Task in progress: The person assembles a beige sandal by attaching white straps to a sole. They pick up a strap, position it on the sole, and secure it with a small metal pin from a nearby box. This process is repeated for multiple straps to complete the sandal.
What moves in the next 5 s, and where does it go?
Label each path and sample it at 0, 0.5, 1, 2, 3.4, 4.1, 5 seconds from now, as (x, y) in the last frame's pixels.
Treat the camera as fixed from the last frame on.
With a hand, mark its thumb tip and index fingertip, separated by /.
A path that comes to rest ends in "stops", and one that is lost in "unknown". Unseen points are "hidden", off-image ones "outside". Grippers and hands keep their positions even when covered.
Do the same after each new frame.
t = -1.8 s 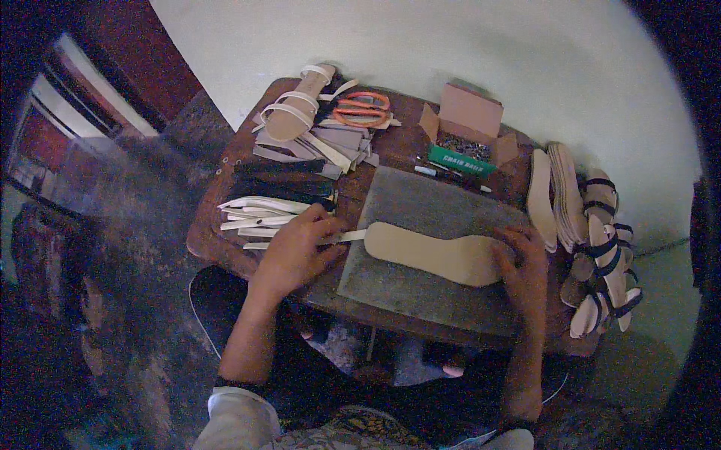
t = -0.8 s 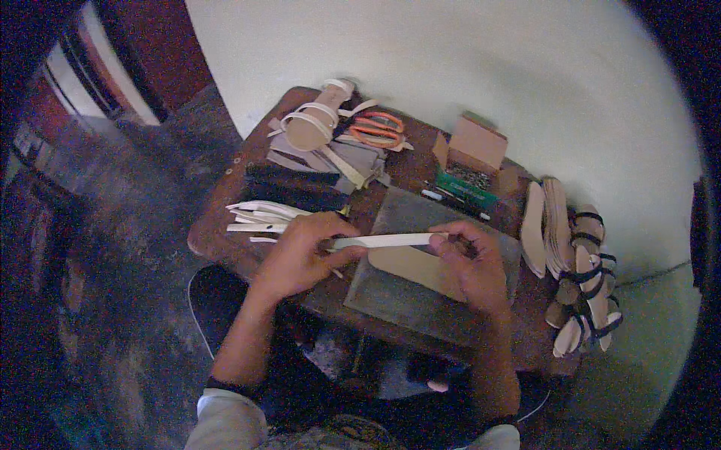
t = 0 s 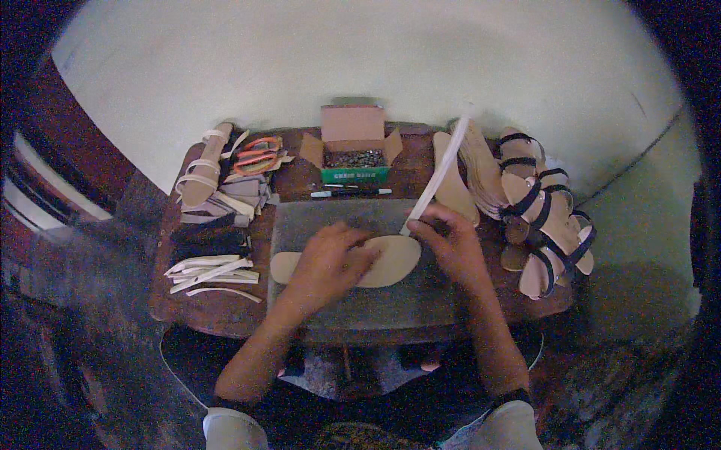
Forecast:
beige sandal sole: (377, 268) (375, 284) (375, 290) (350, 292) (342, 294) stops
white strap: (439, 174) (434, 176) (429, 182) (395, 187) (331, 190) stops
left hand: (373, 253)/(367, 237) (379, 268)/(370, 248) (386, 278)/(375, 246) (384, 265)/(375, 257) (350, 268)/(345, 259) stops
right hand: (413, 227)/(412, 217) (410, 228)/(409, 223) (407, 233)/(405, 227) (394, 244)/(390, 239) (364, 157)/(368, 148) (366, 152)/(374, 148) (369, 172)/(375, 171)

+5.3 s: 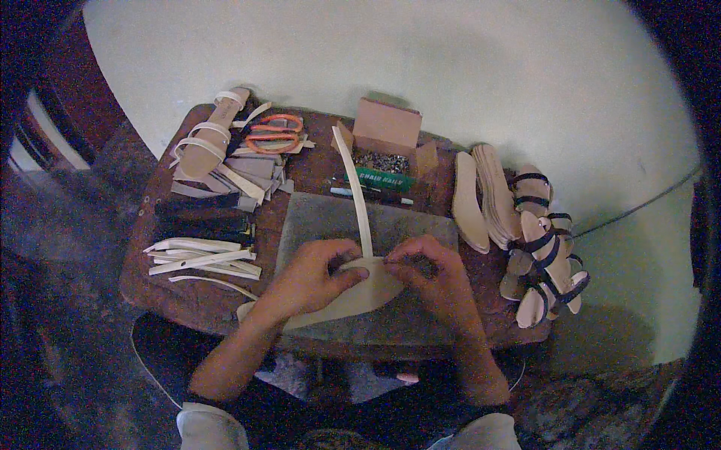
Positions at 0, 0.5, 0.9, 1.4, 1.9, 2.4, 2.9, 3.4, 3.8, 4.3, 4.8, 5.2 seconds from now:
white strap: (357, 191) (354, 191) (355, 189) (353, 189) (354, 188) (369, 181) (381, 194) (378, 199) (379, 200) (377, 200) (367, 198) (359, 190)
small metal pin: (383, 261) (367, 268) hidden hidden hidden hidden hidden hidden hidden hidden hidden hidden
right hand: (392, 271)/(395, 259) (373, 276)/(377, 262) (373, 274)/(378, 254) (374, 275)/(379, 265) (371, 273)/(375, 254) (371, 274)/(374, 254) (371, 276)/(376, 258) (370, 276)/(379, 265) (369, 277)/(380, 267) (369, 274)/(377, 266) (372, 271)/(378, 264) (373, 269)/(375, 263)

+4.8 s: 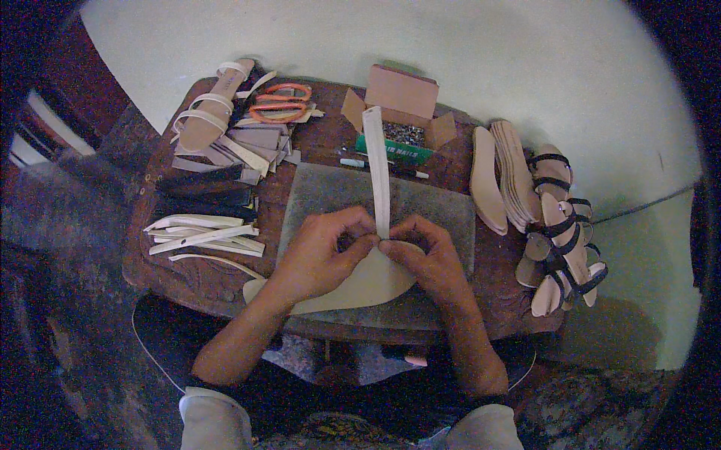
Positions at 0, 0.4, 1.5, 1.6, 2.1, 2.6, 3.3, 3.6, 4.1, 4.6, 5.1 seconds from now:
beige sandal sole: (347, 290) (346, 291) (358, 302) (360, 302) (347, 266) (352, 249) (399, 259) (407, 262) (413, 267) (405, 289) (410, 287)
white strap: (380, 170) (370, 161) (385, 206) (386, 259) (406, 275) (383, 207) (407, 221) (411, 225) (414, 236) (399, 261) (396, 262)
left hand: (372, 242)/(372, 233) (371, 245)/(372, 233) (375, 258)/(384, 219) (372, 257)/(381, 224) (351, 216)/(352, 200) (328, 192)/(323, 165) (359, 219)/(359, 195) (368, 227)/(367, 203) (372, 246)/(376, 215) (377, 247)/(370, 238) (380, 250)/(371, 250)
right hand: (383, 249)/(390, 242) (384, 247)/(386, 241) (394, 254)/(397, 233) (392, 272)/(392, 245) (442, 301)/(410, 253) (438, 239)/(439, 219) (440, 214)/(450, 193) (437, 209)/(440, 193) (432, 213)/(434, 203) (405, 235)/(408, 220) (402, 237)/(401, 230)

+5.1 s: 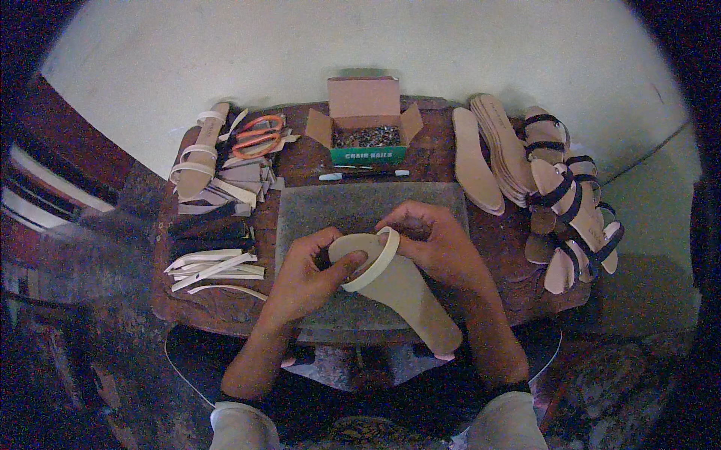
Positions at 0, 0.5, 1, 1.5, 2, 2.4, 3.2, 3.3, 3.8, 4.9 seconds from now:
beige sandal sole: (400, 287) (400, 287) (400, 287) (400, 288) (396, 289) (395, 288) (370, 253) (364, 247) (373, 240) (371, 242)
white strap: (382, 264) (382, 263) (381, 262) (379, 262) (378, 263) (373, 258) (314, 230) (313, 227) (322, 224) (334, 228)
left hand: (363, 256)/(356, 257) (363, 257)/(354, 259) (363, 255)/(356, 254) (364, 254)/(357, 252) (366, 252)/(362, 240) (366, 250)/(361, 241) (314, 220)/(315, 210) (312, 218)/(313, 209) (315, 215)/(319, 204) (326, 216)/(327, 206)
right hand: (382, 240)/(382, 232) (384, 241)/(382, 236) (383, 240)/(380, 236) (383, 239)/(381, 235) (375, 242)/(374, 234) (374, 240)/(377, 221) (404, 216)/(403, 194) (403, 192)/(403, 175) (373, 127)/(373, 121) (359, 131)/(358, 126)

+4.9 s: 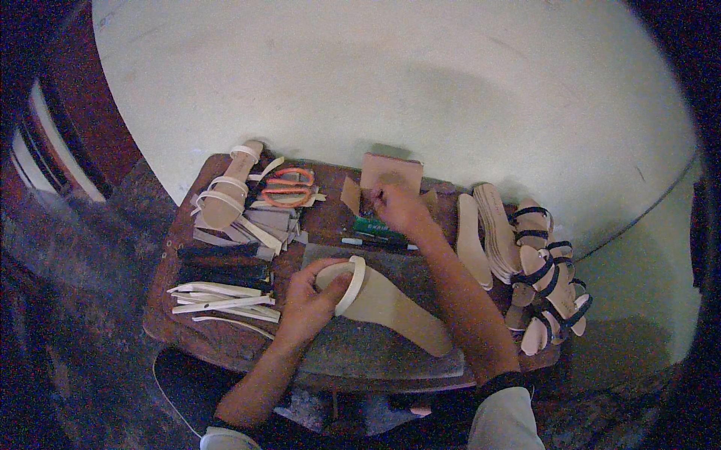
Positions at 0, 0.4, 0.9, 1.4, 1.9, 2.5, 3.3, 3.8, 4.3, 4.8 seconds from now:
beige sandal sole: (385, 304) (397, 320) (393, 328) stops
white strap: (354, 287) (377, 302) (384, 308) (387, 309) (389, 310) (391, 314) stops
small metal pin: hidden (407, 253) (397, 291) (379, 290) (381, 290) hidden hidden hidden hidden hidden
left hand: (350, 276)/(350, 267) (369, 291)/(368, 277) (373, 293)/(371, 281) (373, 294)/(372, 278) (372, 294)/(372, 277) (373, 296)/(370, 279) (371, 296)/(369, 281) (371, 296)/(369, 282) (370, 295)/(370, 283) (374, 290)/(371, 283)
right hand: (378, 201)/(378, 197) (409, 262)/(412, 255) (397, 299)/(401, 288) (389, 300)/(390, 289) (386, 297)/(389, 286) (386, 294)/(386, 276) (382, 295)/(386, 288) (381, 295)/(386, 288) (380, 295)/(386, 289) (383, 291)/(387, 277)

